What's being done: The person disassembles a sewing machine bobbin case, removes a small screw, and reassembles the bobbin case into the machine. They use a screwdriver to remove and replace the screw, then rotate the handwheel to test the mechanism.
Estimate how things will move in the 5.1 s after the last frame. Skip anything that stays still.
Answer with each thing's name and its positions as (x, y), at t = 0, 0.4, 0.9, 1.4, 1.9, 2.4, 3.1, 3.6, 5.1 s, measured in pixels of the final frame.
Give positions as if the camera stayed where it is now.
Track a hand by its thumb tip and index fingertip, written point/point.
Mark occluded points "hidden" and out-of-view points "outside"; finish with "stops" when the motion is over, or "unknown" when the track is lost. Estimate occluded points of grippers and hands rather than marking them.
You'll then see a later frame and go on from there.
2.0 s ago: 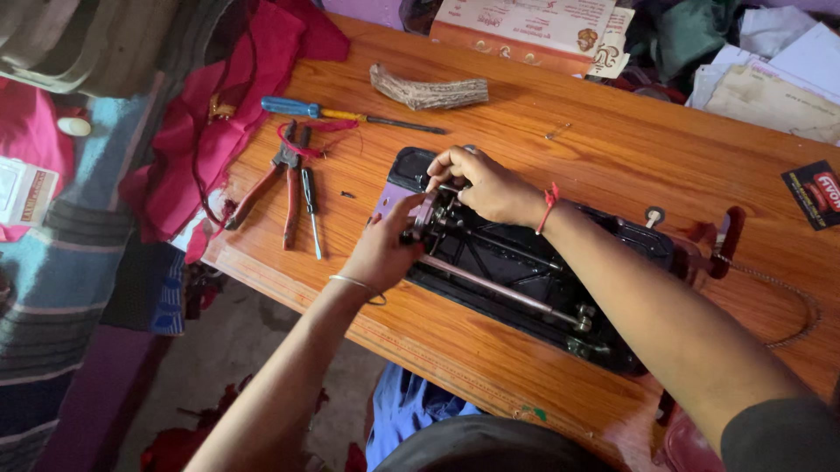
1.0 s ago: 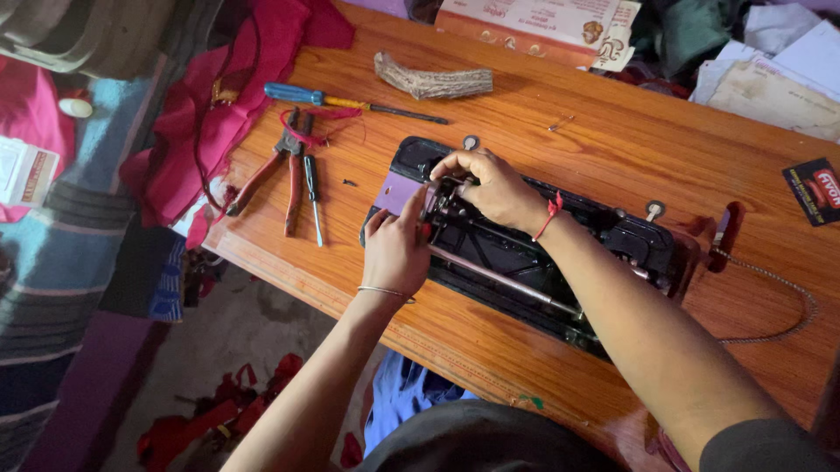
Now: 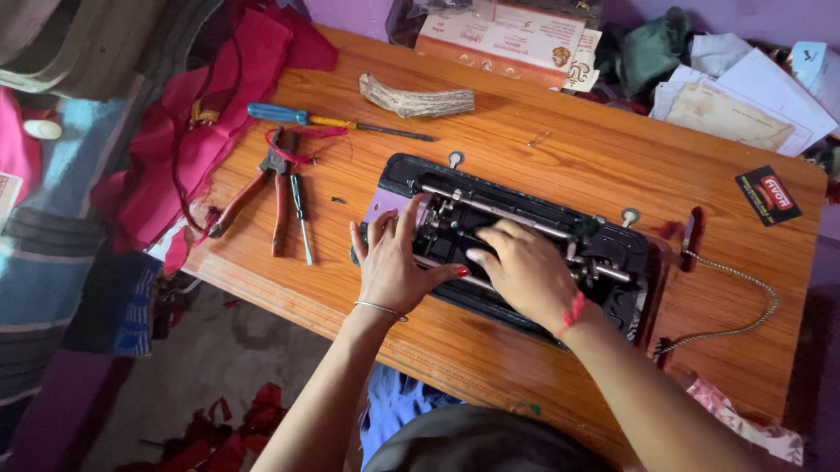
round metal bobbin case: (423, 212) (420, 213) (418, 213) (421, 213) (420, 211) (422, 211) (424, 208) (424, 224) (433, 226)
left hand: (467, 276)/(417, 195) (465, 282)/(412, 192) (466, 279)/(410, 191) (468, 280)/(412, 193) (468, 279)/(413, 192) (469, 280)/(414, 191) (470, 277)/(417, 190) (456, 288)/(420, 197) (457, 289)/(428, 194)
right hand: (475, 255)/(483, 240) (478, 243)/(470, 233) (491, 256)/(484, 244) (477, 241)/(480, 243) (486, 247)/(489, 243) (502, 255)/(501, 249) (512, 256)/(504, 246) (525, 395)/(542, 383) (548, 301)/(566, 290)

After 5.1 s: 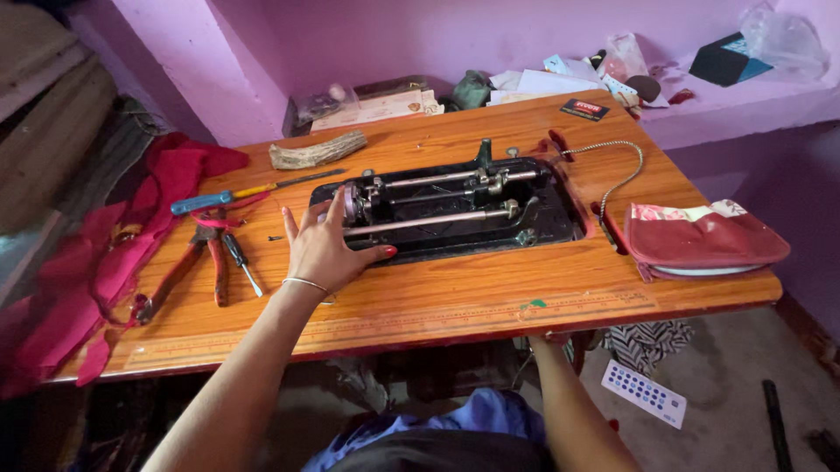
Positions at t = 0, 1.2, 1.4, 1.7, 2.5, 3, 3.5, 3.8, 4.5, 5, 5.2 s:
small dark screw: (276, 239) (276, 239) (276, 239) (276, 239) (276, 239) (276, 239) (276, 239) (276, 239) (276, 239) (300, 231) (310, 228)
round metal bobbin case: (349, 205) (352, 208) (352, 215) (356, 212) (356, 221) (353, 221) (347, 227) (350, 222) (346, 228) stops
left hand: (393, 254)/(336, 185) (394, 259)/(338, 190) (393, 269)/(336, 199) (400, 263)/(342, 196) (400, 273)/(344, 203) (395, 274)/(341, 207) (391, 280)/(335, 213) (365, 284)/(340, 213) (275, 275)/(265, 257) (292, 263)/(293, 262) (290, 262)/(286, 265)
right hand: (512, 301)/(522, 285) (538, 297)/(549, 284) (537, 295)/(548, 282) (534, 298)/(545, 285) (539, 291)/(550, 279) (520, 359)/(529, 349) (372, 316)/(369, 282) (343, 232)/(332, 176) (351, 251)/(340, 195) stops

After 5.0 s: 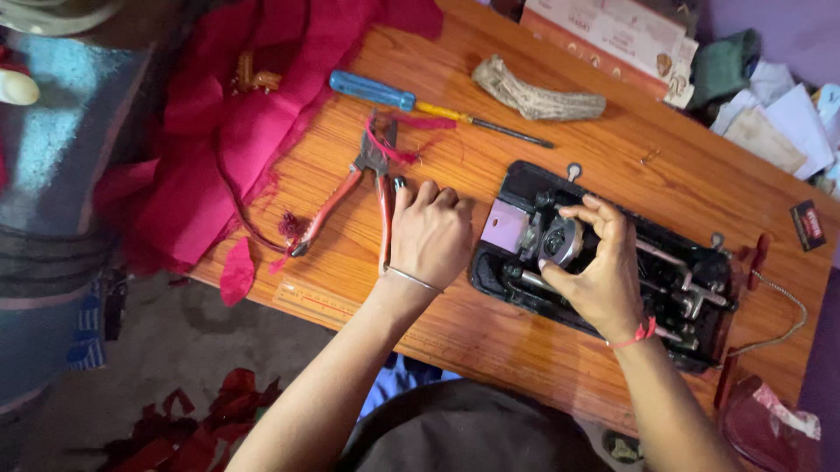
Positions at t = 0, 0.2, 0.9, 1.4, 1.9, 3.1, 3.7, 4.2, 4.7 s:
small dark screw: (497, 202) (511, 203) (557, 205) (550, 212) (549, 215) hidden hidden hidden hidden
left hand: (466, 221)/(464, 215) (466, 220)/(457, 217) (549, 220)/(547, 196) (553, 224)/(538, 207) (549, 225)/(541, 213) (547, 223)/(545, 216) (550, 225)/(542, 221) (551, 220)/(548, 216) (545, 223)/(533, 208)

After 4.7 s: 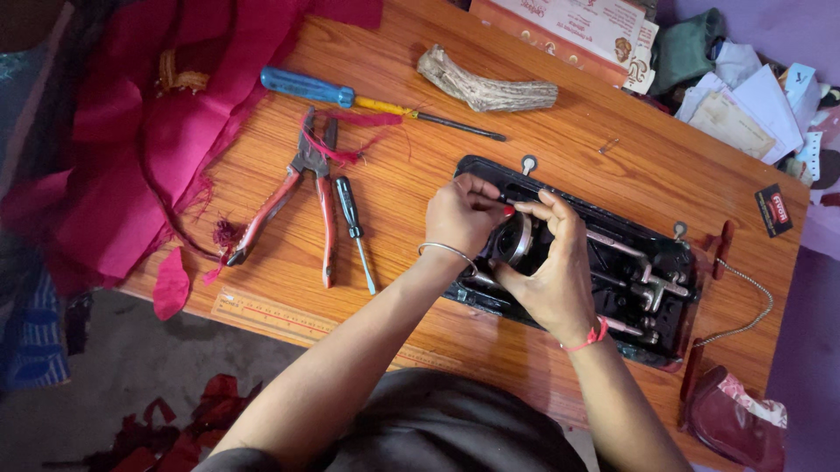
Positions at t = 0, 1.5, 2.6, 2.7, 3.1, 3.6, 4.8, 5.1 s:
left hand: (504, 214)/(491, 199) (507, 203)/(483, 195) (509, 207)/(503, 200) (509, 207)/(503, 204) (505, 204)/(500, 203) (502, 206)/(496, 200) (510, 198)/(500, 201) (510, 194)/(493, 206)

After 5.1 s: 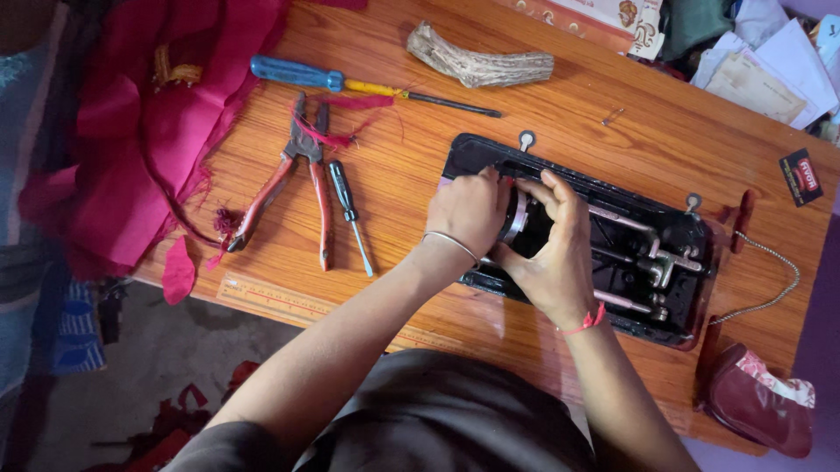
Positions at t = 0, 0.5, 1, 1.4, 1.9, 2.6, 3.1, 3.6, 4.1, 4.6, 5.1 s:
left hand: (506, 177)/(490, 190) (498, 184)/(503, 180) (498, 188)/(496, 186) (506, 184)/(499, 186) (508, 188)/(503, 182) (509, 179)/(496, 191) (502, 195)/(508, 182) (507, 190)/(499, 186) (511, 193)/(507, 183) (513, 192)/(503, 188) (507, 196)/(507, 185)
right hand: (485, 244)/(546, 171) (480, 245)/(544, 171) (484, 246)/(545, 171) (482, 246)/(544, 173) (484, 248)/(547, 172) (488, 248)/(551, 172) (493, 250)/(557, 176) (495, 250)/(558, 178) (501, 252)/(562, 178) (502, 248)/(550, 170) (501, 250)/(552, 172)

